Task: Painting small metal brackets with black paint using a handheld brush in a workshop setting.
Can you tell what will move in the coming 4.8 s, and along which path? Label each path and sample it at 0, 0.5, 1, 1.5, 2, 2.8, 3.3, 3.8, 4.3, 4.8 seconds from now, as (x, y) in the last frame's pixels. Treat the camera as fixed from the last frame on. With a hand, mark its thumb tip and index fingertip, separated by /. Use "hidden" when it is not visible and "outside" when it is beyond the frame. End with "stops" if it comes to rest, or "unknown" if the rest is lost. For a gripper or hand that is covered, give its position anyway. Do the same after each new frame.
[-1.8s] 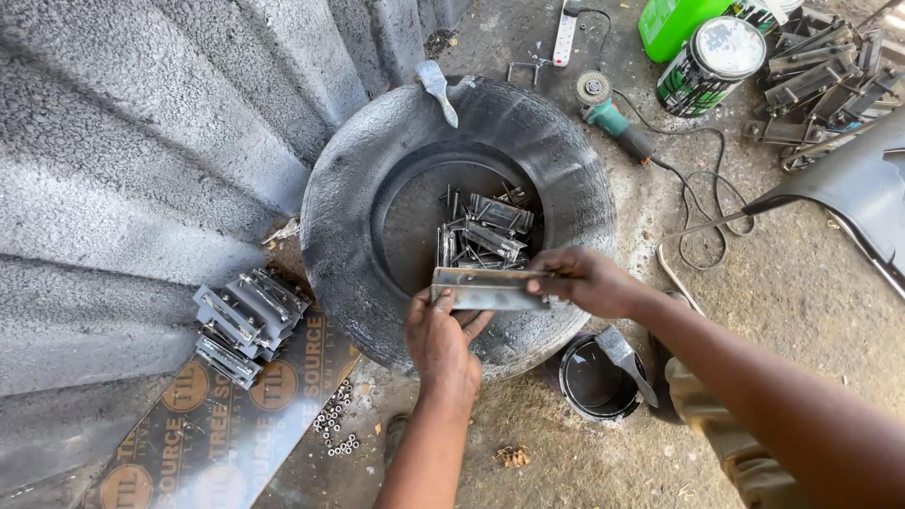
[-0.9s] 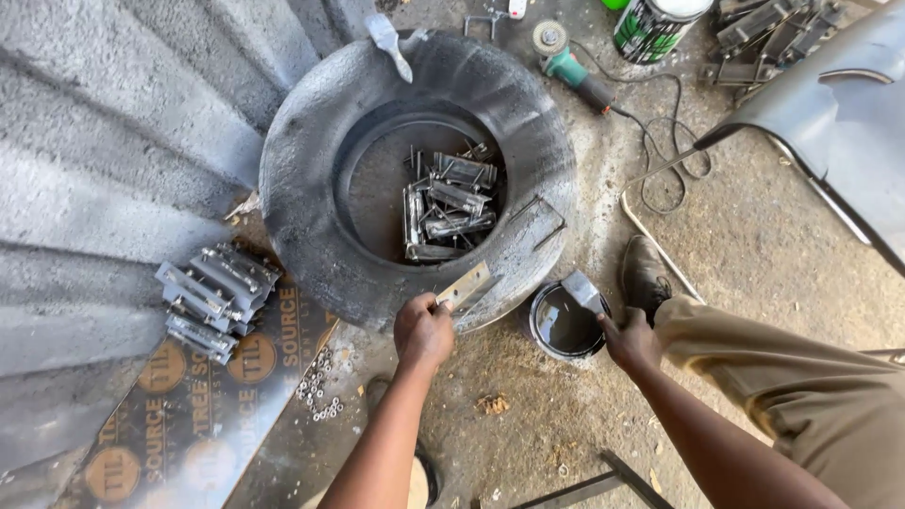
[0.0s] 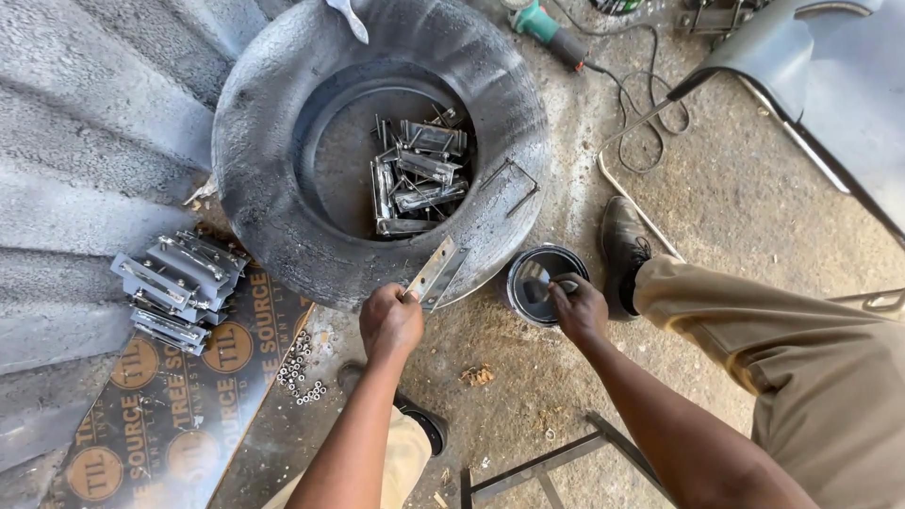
paintbrush with dark gray bristles: (554, 286) (544, 279) (577, 288) (476, 249) (504, 228) (479, 291) (488, 278) (477, 308) (487, 294) (482, 300)
left hand: (412, 299)/(417, 310) (409, 296)/(414, 306) (404, 300)/(411, 307) (397, 299)/(404, 305) (401, 303)/(406, 307) (423, 327)/(416, 329) (423, 329)/(416, 330) (425, 330)/(418, 333) (426, 328)/(420, 330) (431, 328)/(426, 328)
right hand: (548, 283)/(550, 279) (539, 279)/(539, 277) (571, 277)/(573, 276) (482, 243)/(479, 240) (510, 222)/(508, 223) (477, 285)/(478, 295) (488, 268)/(489, 276) (472, 306)/(476, 312) (484, 292)/(484, 298) (488, 298)/(488, 310)

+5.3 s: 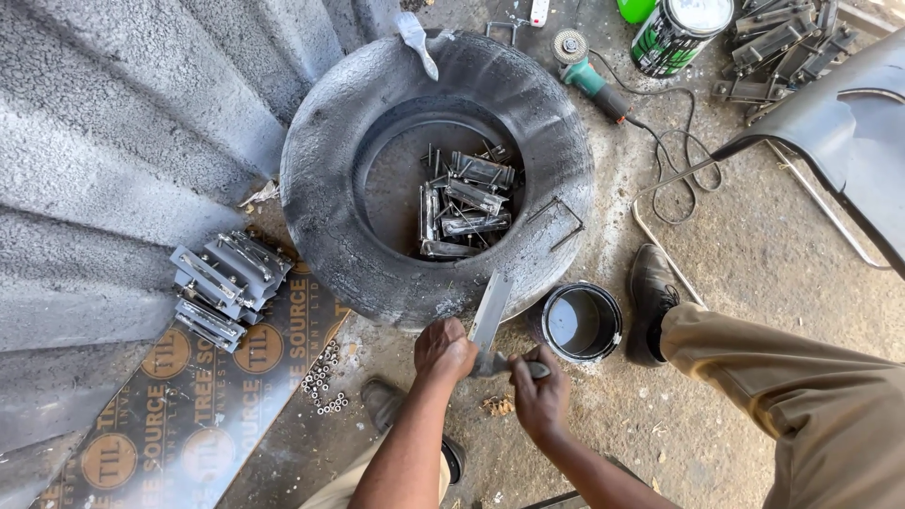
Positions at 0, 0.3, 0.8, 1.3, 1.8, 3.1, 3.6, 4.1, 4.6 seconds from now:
paintbrush with dark gray bristles: (509, 366) (509, 360) (507, 367) (522, 310) (538, 290) (507, 297) (510, 295) (523, 304) (510, 317)
right hand: (518, 359)/(517, 372) (519, 353)/(521, 367) (510, 361)/(514, 376) (524, 308)/(529, 316) (542, 286)/(546, 290) (513, 302)/(519, 302) (512, 287)/(520, 297) (523, 296)/(531, 300) (510, 305)/(516, 308)

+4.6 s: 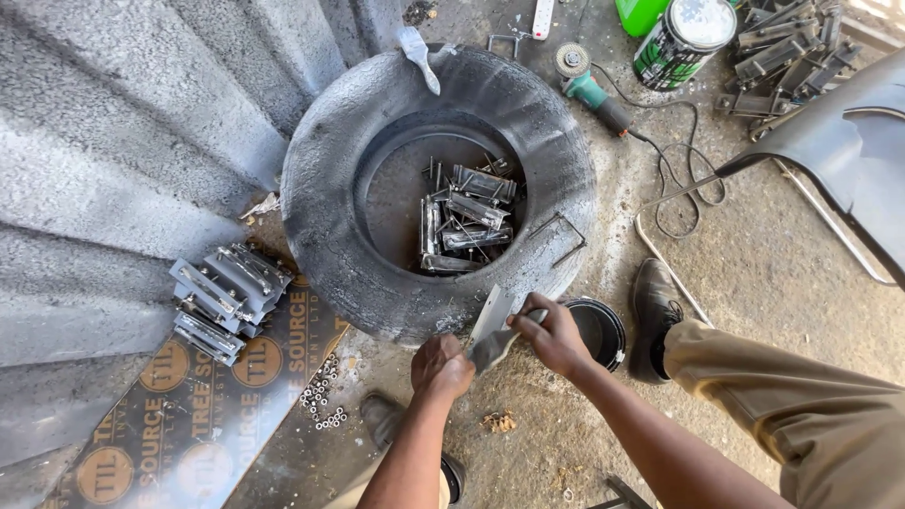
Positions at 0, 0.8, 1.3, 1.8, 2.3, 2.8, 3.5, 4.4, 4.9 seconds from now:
metal angle bracket: (489, 321) (487, 327) (487, 325) (488, 322) (493, 323) (493, 317) (493, 321) (507, 291) (504, 298)
paintbrush with dark gray bristles: (508, 335) (536, 300) (524, 351) (510, 368) (504, 382) (517, 338) (532, 283) (611, 342) (588, 343)
left hand: (470, 366)/(459, 369) (468, 366)/(458, 372) (463, 363)/(460, 364) (466, 362)/(464, 366) (476, 362)/(474, 365) (475, 366)/(471, 373) (471, 367)/(468, 374) (485, 305)/(484, 308) (480, 305)/(472, 294)
right hand: (507, 323)/(513, 325) (545, 289)/(551, 299) (537, 349)/(543, 362) (518, 361)/(526, 372) (507, 373)/(515, 385) (520, 326)/(524, 337) (530, 279)/(538, 286) (611, 334)/(621, 338) (580, 340)/(586, 337)

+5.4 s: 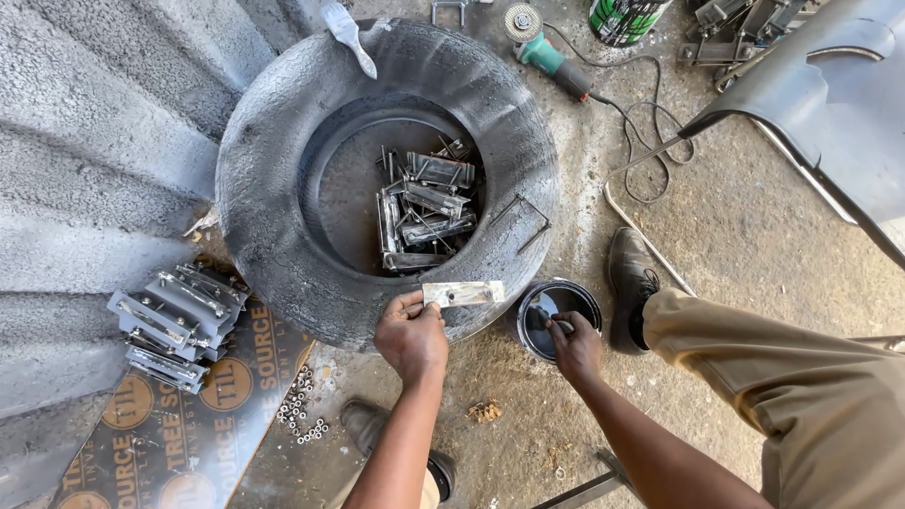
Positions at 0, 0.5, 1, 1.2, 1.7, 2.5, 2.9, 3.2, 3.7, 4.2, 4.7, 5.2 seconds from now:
paintbrush with dark gray bristles: (556, 322) (573, 327) (536, 309) (525, 302) (547, 295) (553, 303) (490, 297) (493, 295) (494, 285) (480, 283) (524, 287) (499, 337)
left hand: (434, 309)/(425, 298) (433, 310)/(435, 315) (428, 320)/(435, 325) (429, 321)/(434, 327) (429, 328)/(433, 333) (431, 326)/(434, 329) (424, 329)/(431, 333) (429, 329)/(428, 331) (433, 330)/(433, 338) (435, 333)/(436, 339) (434, 343)/(433, 345) (423, 354)/(434, 351)
right hand: (547, 321)/(552, 318) (584, 315)/(586, 320) (570, 294)/(567, 300) (560, 285)/(558, 291) (583, 275)/(581, 286) (584, 282)/(580, 293) (511, 275)/(514, 288) (523, 272)/(523, 283) (507, 259)/(507, 277) (511, 256)/(511, 269) (550, 267)/(549, 277) (505, 324)/(511, 331)

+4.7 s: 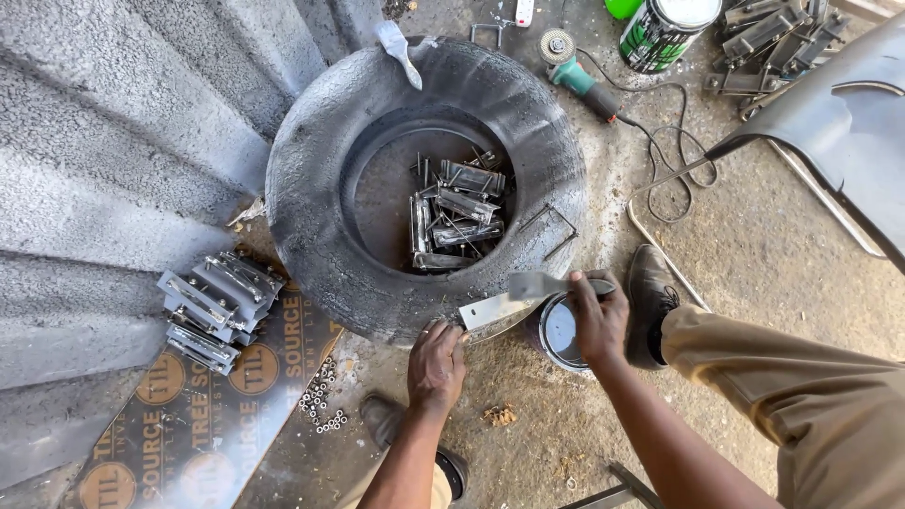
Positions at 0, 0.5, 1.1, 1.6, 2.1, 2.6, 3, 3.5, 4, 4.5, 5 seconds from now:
metal angle bracket: (493, 311) (488, 314) (484, 318) (487, 316) (491, 312) (488, 314) (498, 302) (500, 292) (511, 300) (495, 285) (481, 271)
paintbrush with dark gray bristles: (556, 286) (538, 328) (544, 307) (545, 302) (528, 301) (538, 314) (629, 330) (629, 313) (626, 334) stops
square metal U-bolt: (552, 229) (552, 229) (552, 229) (552, 229) (552, 229) (552, 229) (552, 229) (552, 229) (559, 223) (583, 253) (519, 236)
left hand: (458, 342)/(457, 345) (446, 353)/(457, 351) (447, 349)/(453, 345) (448, 347)/(456, 348) (449, 348)/(458, 341) (451, 347)/(457, 335) (477, 327)/(481, 331) (482, 304)/(485, 309) (466, 277)/(475, 302) (445, 269)/(459, 275) (430, 255)/(440, 260)
right hand: (574, 276)/(572, 285) (530, 325)/(535, 333) (554, 296)/(553, 308) (548, 289)/(547, 307) (540, 287)/(539, 294) (552, 306)/(556, 317) (650, 345)/(643, 346) (638, 338)/(645, 357) (558, 228)/(566, 226) (587, 248)/(596, 238) (547, 246)/(550, 239)

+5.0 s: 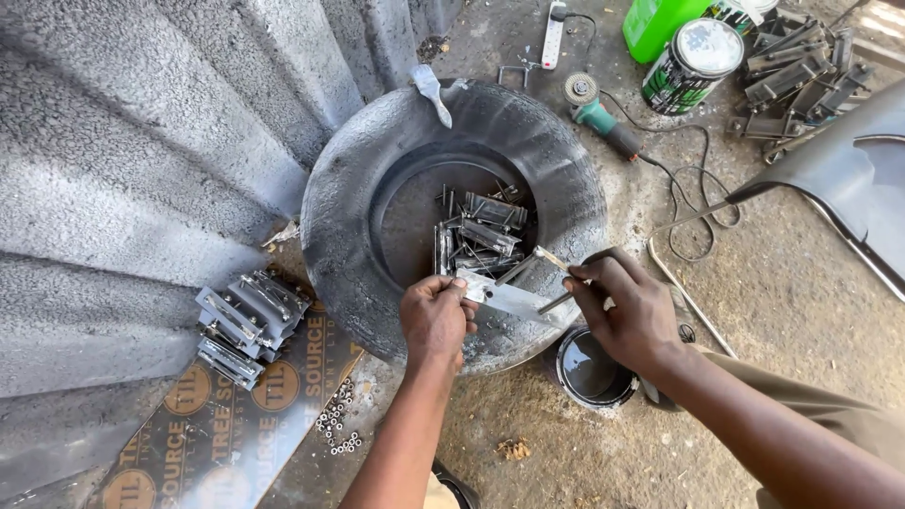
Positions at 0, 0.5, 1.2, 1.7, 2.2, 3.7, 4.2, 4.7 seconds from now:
metal angle bracket: (505, 298) (506, 294) (508, 285) (512, 263) (524, 261) hidden hidden hidden
square metal U-bolt: (544, 269) (529, 281) (513, 284) (512, 275) hidden hidden hidden hidden
small steel nut: hidden hidden hidden hidden hidden hidden (350, 416) (470, 353)
left hand: (457, 281)/(467, 286) (454, 275)/(466, 282) (453, 278)/(461, 276) (445, 283)/(456, 290) (532, 295)/(535, 284) unknown
right hand: (571, 279)/(574, 273) (557, 300)/(555, 303) (545, 317)/(556, 324) (543, 282)/(542, 298) (547, 288)/(556, 285) (366, 446)/(359, 419) (352, 425)/(356, 417) (472, 345)/(468, 352)

